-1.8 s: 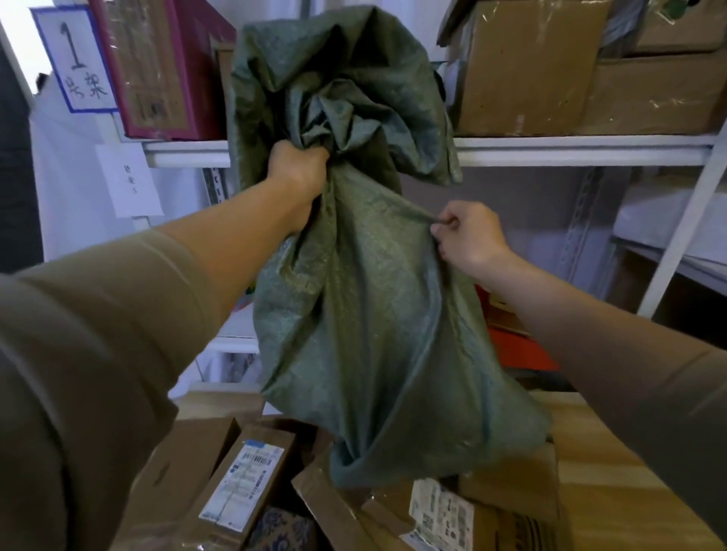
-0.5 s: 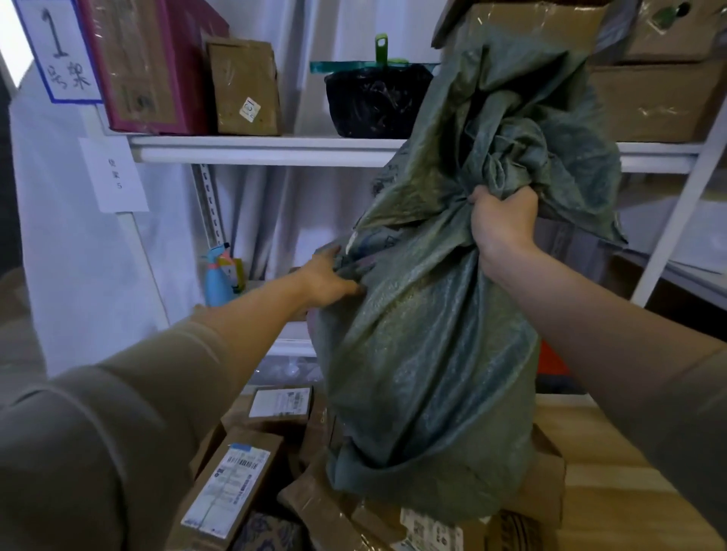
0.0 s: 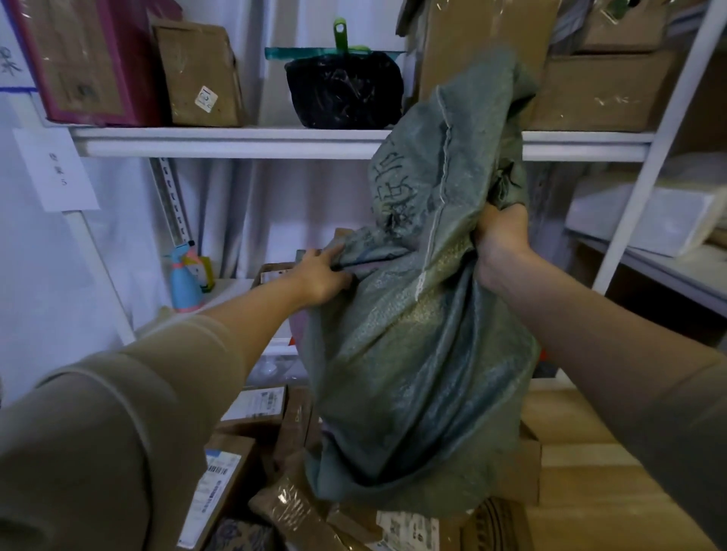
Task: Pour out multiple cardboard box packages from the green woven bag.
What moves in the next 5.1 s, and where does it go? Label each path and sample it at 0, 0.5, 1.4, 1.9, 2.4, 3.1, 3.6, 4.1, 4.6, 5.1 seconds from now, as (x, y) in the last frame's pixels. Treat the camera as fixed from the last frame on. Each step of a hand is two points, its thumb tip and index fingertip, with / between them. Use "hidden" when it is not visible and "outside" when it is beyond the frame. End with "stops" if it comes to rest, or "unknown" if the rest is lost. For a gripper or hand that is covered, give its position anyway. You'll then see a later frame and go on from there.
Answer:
green woven bag: (426, 307) (427, 315) (423, 361) (425, 332) (424, 322) (407, 316) (394, 315) (384, 307) (376, 304) (371, 293)
left hand: (360, 277)/(343, 245) (331, 243)/(339, 251) (378, 241)/(381, 247) (344, 346)/(340, 300) (329, 290)/(331, 294) (308, 243)/(308, 245) (289, 240)/(284, 255) (267, 217)/(271, 232) (289, 233)/(280, 247) (261, 235)/(263, 235)
right hand: (475, 203)/(463, 193) (468, 215)/(475, 199) (398, 264)/(423, 266) (399, 223)/(415, 230) (390, 199)/(412, 202) unknown

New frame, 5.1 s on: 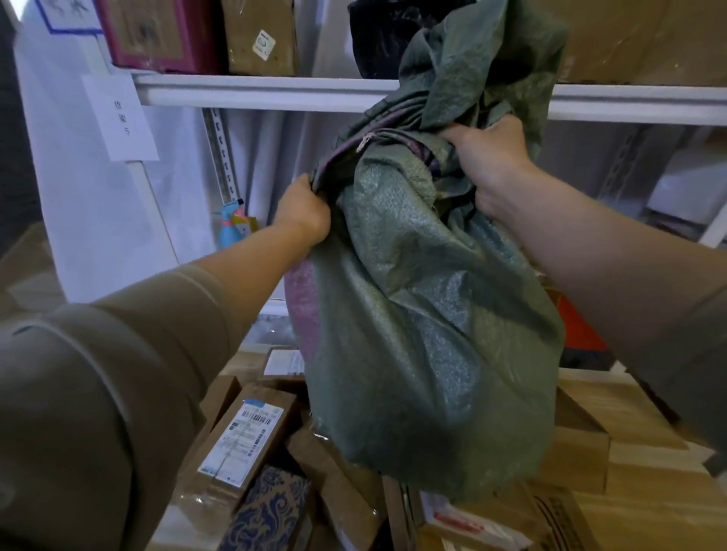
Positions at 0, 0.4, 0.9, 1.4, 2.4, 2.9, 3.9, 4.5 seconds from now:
green woven bag: (432, 261) (421, 252) (418, 263) (422, 262) (414, 245) (439, 243) (484, 249) (453, 239)
left hand: (318, 192)/(319, 192) (325, 172)/(316, 170) (307, 345)/(299, 354) (329, 266)/(318, 250) (286, 189)/(301, 197) (356, 225)/(351, 236) (362, 188)/(372, 198) (366, 231)/(342, 253)
right hand: (426, 128)/(447, 125) (442, 116)/(463, 112) (431, 138)/(461, 137) (420, 145)/(439, 141) (466, 84)/(504, 90) (513, 83)/(546, 87) (607, 55)/(650, 70) (538, 69)/(575, 82)

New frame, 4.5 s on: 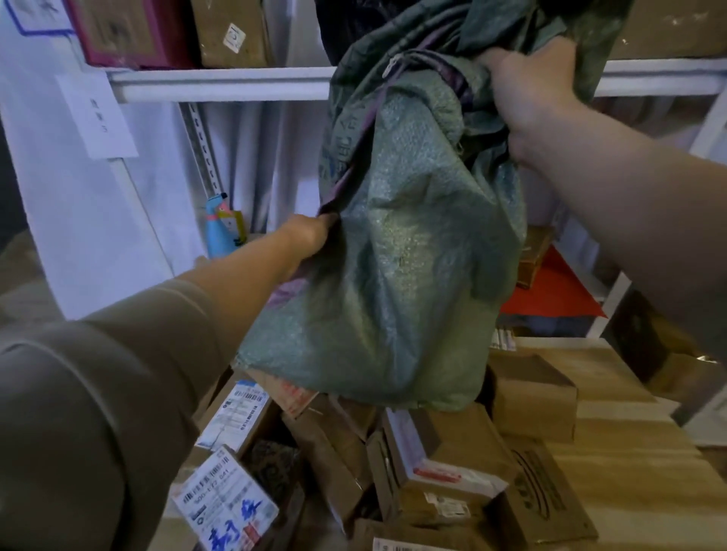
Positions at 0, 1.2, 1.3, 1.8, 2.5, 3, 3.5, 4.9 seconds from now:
green woven bag: (415, 210) hidden hidden (431, 211) hidden hidden hidden (489, 271)

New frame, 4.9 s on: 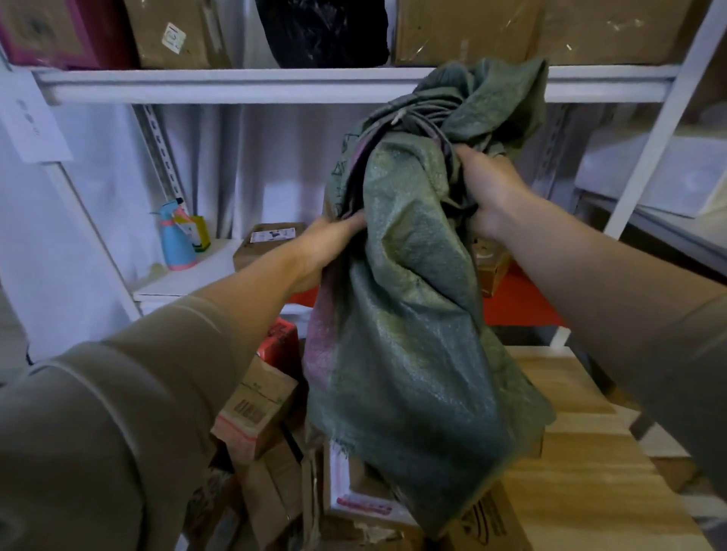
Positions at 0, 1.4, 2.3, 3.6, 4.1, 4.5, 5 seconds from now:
green woven bag: (420, 284) (440, 311) (442, 263) (500, 269) (495, 266) (508, 267) (514, 257)
left hand: (379, 215)/(373, 223) (404, 296)/(374, 248) (368, 294)/(364, 286) (441, 298)/(389, 235) (481, 422)/(490, 358) (481, 409)/(479, 344) (476, 394)/(442, 338)
right hand: (436, 144)/(447, 155) (438, 242)/(453, 225) (436, 225)/(455, 207) (501, 244)/(531, 235) (500, 256)/(527, 250) (513, 259)/(543, 253) (538, 233)/(572, 232)

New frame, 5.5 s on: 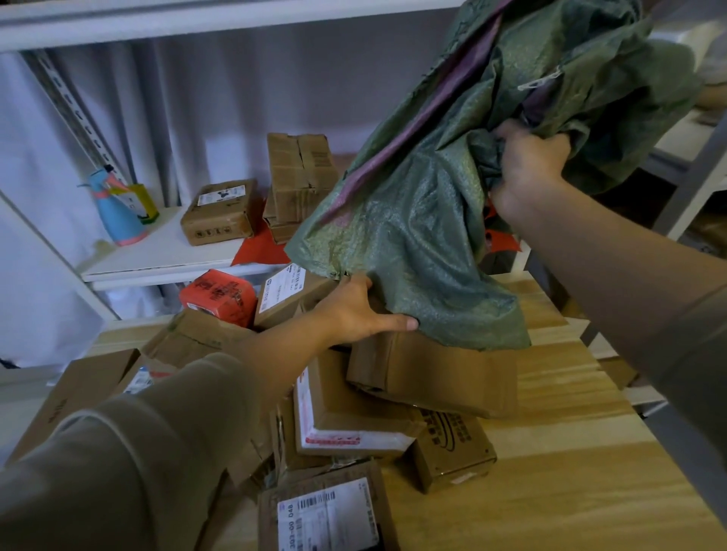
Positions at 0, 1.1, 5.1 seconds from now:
left hand: (417, 325)/(374, 280) (421, 257)/(341, 180) unknown
right hand: (490, 135)/(524, 134) (508, 140)/(502, 150) unknown

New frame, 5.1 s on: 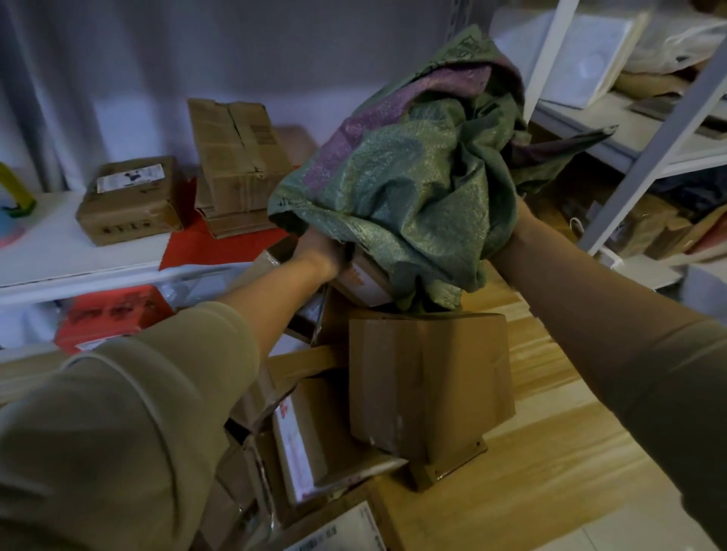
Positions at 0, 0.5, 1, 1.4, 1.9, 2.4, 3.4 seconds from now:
green woven bag: hidden hidden (427, 172) (449, 160) (463, 158) (490, 124) (540, 87)
small brown box with white label: hidden (343, 290) (364, 297) (380, 294) (388, 301) (394, 305) (400, 304)

